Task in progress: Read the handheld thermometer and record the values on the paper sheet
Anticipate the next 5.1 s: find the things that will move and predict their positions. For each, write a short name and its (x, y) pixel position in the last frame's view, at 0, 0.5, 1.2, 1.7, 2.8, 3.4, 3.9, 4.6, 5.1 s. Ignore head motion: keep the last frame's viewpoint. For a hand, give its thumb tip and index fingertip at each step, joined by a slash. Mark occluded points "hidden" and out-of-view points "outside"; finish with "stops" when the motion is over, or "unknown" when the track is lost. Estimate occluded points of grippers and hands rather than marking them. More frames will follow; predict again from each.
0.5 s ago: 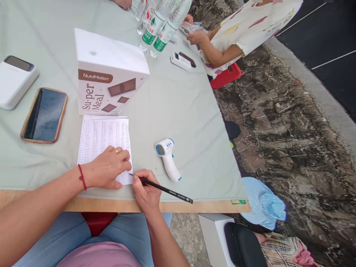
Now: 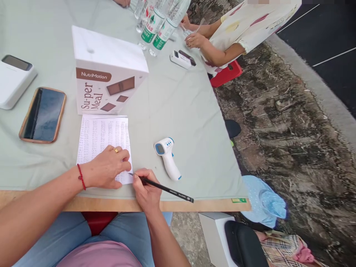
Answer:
black pen: (161, 187) (162, 187) (164, 188) (166, 193) (107, 143) (108, 149) (110, 152) (113, 147) (113, 147)
white Super Meal box: (107, 77) (107, 77) (107, 77) (107, 77) (84, 67) (81, 116) (87, 120) (90, 118) (88, 112)
white and blue handheld thermometer: (167, 156) (167, 156) (167, 156) (167, 156) (167, 156) (167, 156) (167, 156) (158, 149) (113, 165)
right hand: (135, 176)/(135, 180) (135, 176)/(135, 179) (137, 175)/(137, 179) (145, 173)/(143, 172) (105, 156)/(114, 141) (105, 160)/(115, 148) (108, 164)/(116, 150) (151, 150)/(153, 150) (100, 168)/(101, 173)

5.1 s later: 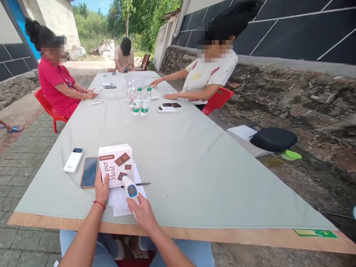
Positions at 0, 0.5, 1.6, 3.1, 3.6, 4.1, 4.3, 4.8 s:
black pen: (137, 185) (137, 185) (137, 185) (142, 180) (130, 194) (130, 193) (134, 195) (172, 190)
white Super Meal box: (116, 165) (116, 166) (116, 166) (117, 167) (120, 163) (121, 155) (121, 152) (121, 152)
white and blue handheld thermometer: (131, 192) (128, 190) (128, 191) (177, 184) stops
left hand: (107, 175)/(104, 167) (107, 175)/(104, 167) (107, 175)/(104, 167) (109, 175)/(104, 166) (114, 171)/(106, 161) unknown
right hand: (128, 198)/(130, 202) (123, 194)/(124, 197) (123, 194)/(125, 198) (143, 181)/(140, 175) (141, 196)/(136, 195) (140, 196)/(136, 195) (141, 197)/(136, 196) (164, 195)/(166, 194)

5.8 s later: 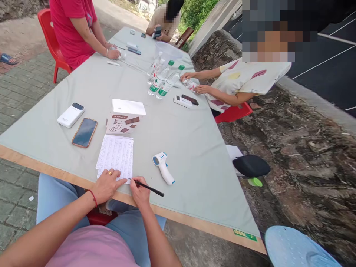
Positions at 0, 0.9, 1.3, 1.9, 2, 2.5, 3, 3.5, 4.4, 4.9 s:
black pen: (146, 186) (147, 186) (147, 186) (147, 186) (147, 186) (147, 186) (148, 186) (147, 186) (119, 162) (121, 159)
left hand: (117, 182)/(125, 180) (117, 182)/(125, 180) (117, 182)/(126, 180) (117, 182)/(125, 180) (117, 182)/(125, 180) (118, 182)/(125, 180) (117, 182)/(125, 180) (117, 182)/(125, 180) (105, 159)/(103, 152) unknown
right hand: (132, 180)/(131, 182) (132, 180)/(131, 182) (133, 180)/(132, 182) (133, 180)/(132, 182) (133, 180)/(132, 182) (133, 181)/(132, 182) (134, 180)/(133, 182) (134, 181)/(134, 183) (125, 166)/(125, 159) (117, 165)/(116, 155)

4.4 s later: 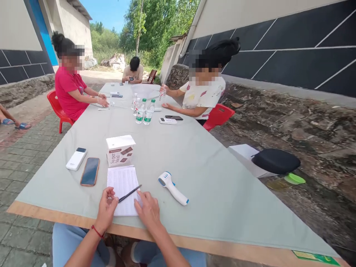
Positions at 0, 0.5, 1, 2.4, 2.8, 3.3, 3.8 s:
white Super Meal box: (120, 151) (123, 158) (126, 167) (122, 166) stops
white and blue handheld thermometer: (172, 188) (172, 188) (172, 188) (129, 171) stops
right hand: (138, 199)/(136, 191) (130, 199)/(126, 188) (129, 199)/(126, 187) (125, 172)/(124, 178) stops

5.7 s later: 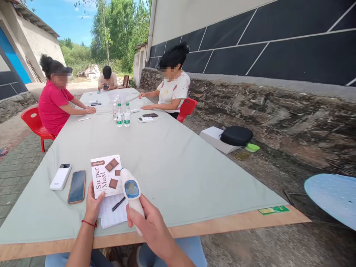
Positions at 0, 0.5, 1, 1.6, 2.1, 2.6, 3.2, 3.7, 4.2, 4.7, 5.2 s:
black pen: (120, 202) (120, 202) (119, 205) (148, 207) (147, 207) (144, 216) stops
white and blue handheld thermometer: (132, 197) (155, 184) (160, 193) stops
left hand: (103, 190)/(95, 180) (104, 192)/(95, 180) (102, 193)/(92, 181) (106, 192)/(96, 182) (125, 226)/(128, 214) (145, 240)/(141, 223) stops
right hand: (127, 207)/(123, 205) (160, 192)/(159, 182) (131, 199)/(126, 197) (145, 202)/(145, 202) (142, 210)/(141, 210) (143, 219)/(145, 222) stops

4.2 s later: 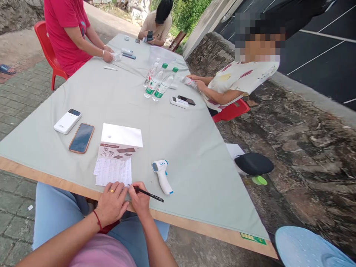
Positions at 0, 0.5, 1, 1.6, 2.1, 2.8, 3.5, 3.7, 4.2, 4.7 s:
black pen: (146, 193) (146, 193) (147, 193) (146, 194) (147, 193) (135, 192) (121, 180) stops
white Super Meal box: (120, 142) (120, 142) (120, 142) (120, 142) (120, 142) (120, 142) (116, 144) (117, 141) (114, 147) (116, 145)
white and blue handheld thermometer: (162, 176) (162, 176) (162, 176) (162, 176) (162, 176) (162, 176) (158, 170) (157, 168) (136, 159) (130, 155)
left hand: (127, 201)/(129, 188) (127, 201)/(129, 188) (127, 201)/(129, 188) (126, 201)/(129, 188) (127, 201)/(129, 188) (119, 197)/(125, 190) (108, 153)/(104, 137) (109, 149)/(103, 136) (104, 152)/(102, 143) (106, 154)/(102, 144)
right hand: (131, 185)/(132, 189) (131, 186)/(131, 189) (132, 186)/(132, 189) (132, 186)/(132, 189) (133, 186)/(133, 189) (140, 180)/(138, 173) (153, 173)/(159, 168) (154, 173)/(157, 167) (127, 164)/(124, 166) (120, 155)/(120, 162)

